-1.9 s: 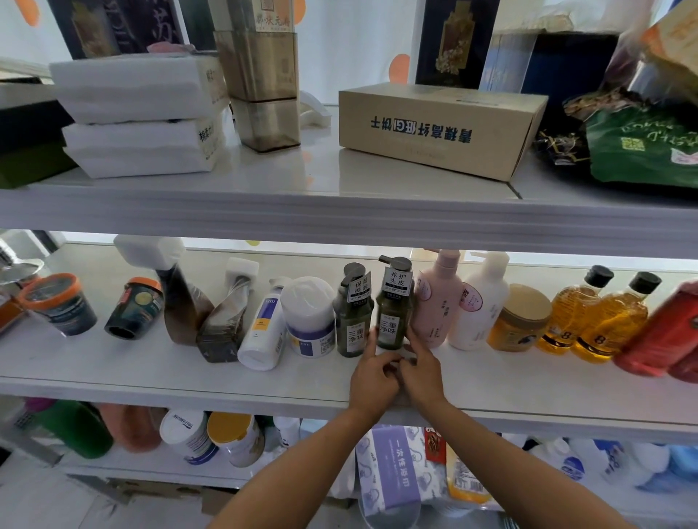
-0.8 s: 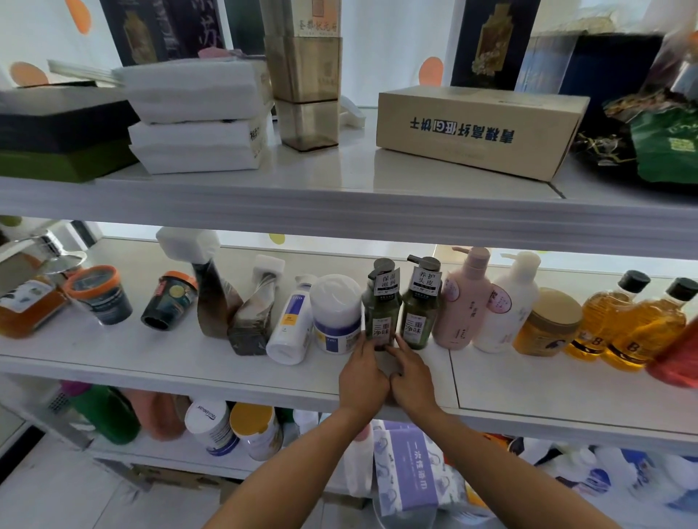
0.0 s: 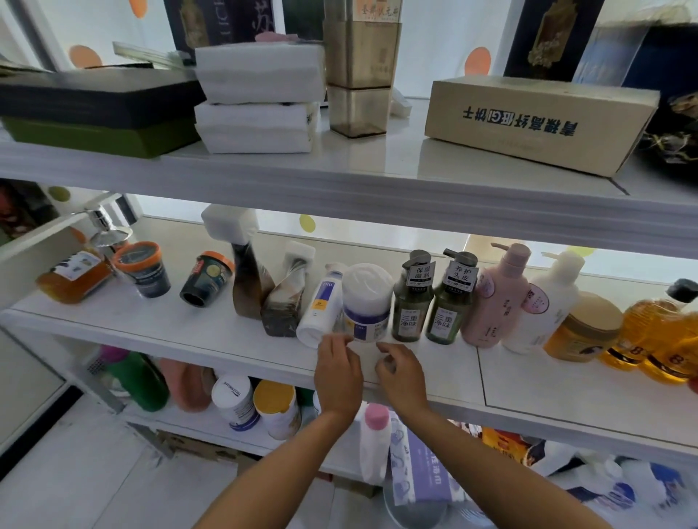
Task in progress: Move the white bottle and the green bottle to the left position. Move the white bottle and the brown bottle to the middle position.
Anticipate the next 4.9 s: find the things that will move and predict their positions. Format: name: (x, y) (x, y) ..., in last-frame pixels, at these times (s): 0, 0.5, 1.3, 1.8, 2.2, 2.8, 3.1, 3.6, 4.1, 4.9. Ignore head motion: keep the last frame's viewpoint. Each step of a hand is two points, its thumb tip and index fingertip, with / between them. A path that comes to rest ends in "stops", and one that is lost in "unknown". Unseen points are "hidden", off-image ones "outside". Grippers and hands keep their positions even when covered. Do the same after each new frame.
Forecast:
white pump bottle with blue label: (323, 307) (323, 307) (318, 300) (322, 309) (326, 308) (326, 297) (329, 291) stops
left hand: (348, 351)/(350, 343) (298, 316)/(294, 324) (314, 328)/(305, 335) (313, 345)/(311, 336) (309, 340)/(303, 336) (321, 314)/(310, 279) (322, 309)/(310, 282) (319, 302)/(309, 275) (273, 305)/(267, 312) (273, 323)/(272, 316)
right hand: (379, 359)/(376, 342) (326, 324)/(329, 341) (310, 330)/(321, 333) (311, 350)/(327, 328) (309, 349)/(330, 329) (317, 331)/(333, 328) (323, 334)/(335, 326) (316, 326)/(312, 334) (288, 303)/(306, 319) (279, 323)/(286, 319)

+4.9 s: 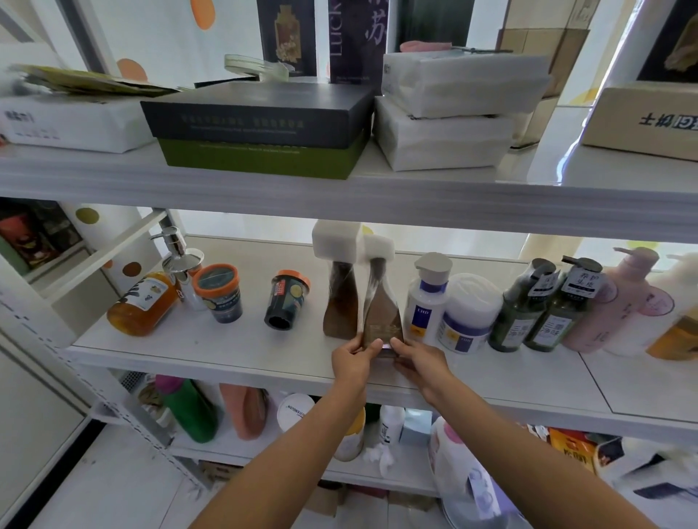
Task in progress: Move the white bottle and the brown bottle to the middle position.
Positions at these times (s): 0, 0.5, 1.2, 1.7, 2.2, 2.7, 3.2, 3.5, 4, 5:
left hand: (379, 342)/(369, 335) (377, 350)/(370, 335) (376, 348)/(370, 332) (372, 334)/(369, 338) (361, 333)/(359, 335) (354, 336)/(326, 304) (347, 336)/(329, 307) (351, 338)/(329, 310) (343, 334)/(321, 314) (290, 333)/(287, 353)
right hand: (389, 342)/(390, 337) (393, 350)/(395, 341) (392, 352)/(397, 335) (397, 342)/(398, 339) (397, 340)/(396, 342) (356, 355)/(358, 324) (356, 371)/(356, 323) (364, 368)/(359, 333) (359, 366)/(358, 337) (315, 354)/(320, 341)

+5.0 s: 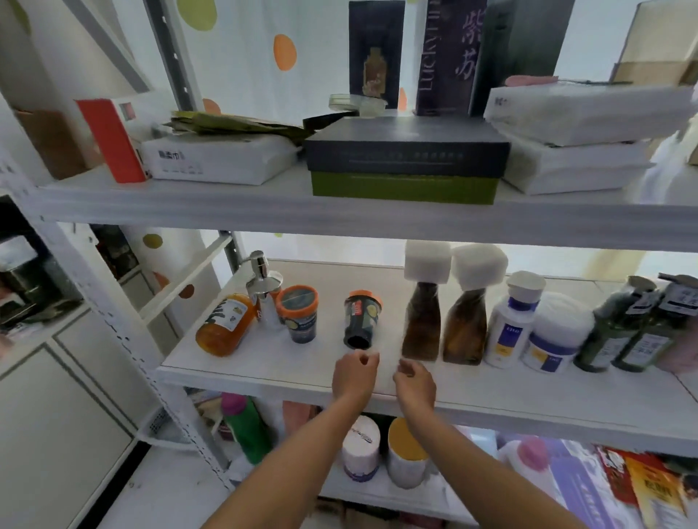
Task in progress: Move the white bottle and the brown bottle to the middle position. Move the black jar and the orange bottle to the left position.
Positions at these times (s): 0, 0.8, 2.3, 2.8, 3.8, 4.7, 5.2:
black jar with orange lid: (361, 320) (346, 317) (359, 323) (364, 318) stops
black jar with orange lid: (299, 313) (299, 313) (299, 313) (299, 313) (299, 310) (314, 313) (323, 315)
left hand: (373, 353)/(374, 373) (347, 320)/(344, 329) (355, 355)/(351, 333) (358, 346)/(357, 331) (308, 339)/(301, 339) (307, 342)/(300, 316) (316, 346)/(313, 316)
right hand: (399, 374)/(399, 360) (357, 327)/(363, 326) (354, 354)/(372, 336) (365, 355)/(378, 332) (337, 365)/(342, 345) (320, 353)/(328, 319) (328, 359)/(336, 326)

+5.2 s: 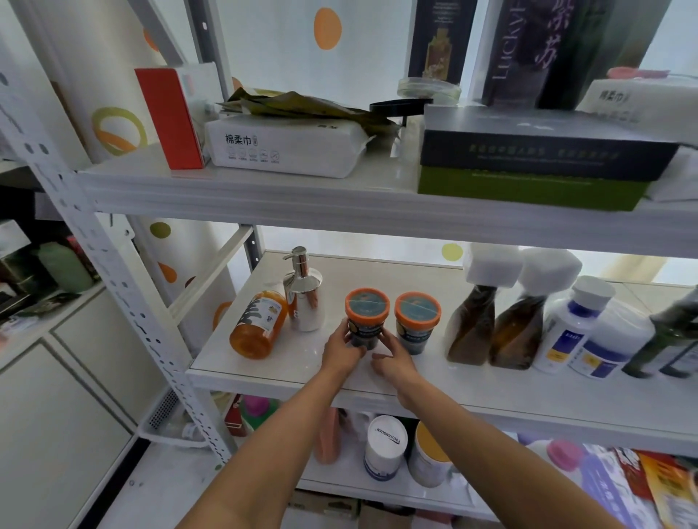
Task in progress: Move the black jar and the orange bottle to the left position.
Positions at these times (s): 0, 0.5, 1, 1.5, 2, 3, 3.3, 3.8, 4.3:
orange pump bottle: (260, 323) (260, 323) (260, 323) (260, 320) (252, 308) (256, 300) (261, 295) (269, 295) (272, 304)
left hand: (361, 349)/(354, 317) (337, 359)/(327, 335) (231, 361)/(232, 363) (255, 315)/(249, 330) (250, 321)/(247, 318) (257, 317)/(251, 301) (271, 313)/(258, 292) (279, 315)/(262, 293) (281, 334)/(255, 307)
right hand: (376, 364)/(380, 328) (352, 373)/(359, 351) (299, 361)/(305, 350) (253, 326)/(264, 341) (245, 341)/(254, 337) (286, 323)/(323, 320) (281, 313)/(323, 300) (285, 315)/(322, 310) (289, 333)/(332, 328)

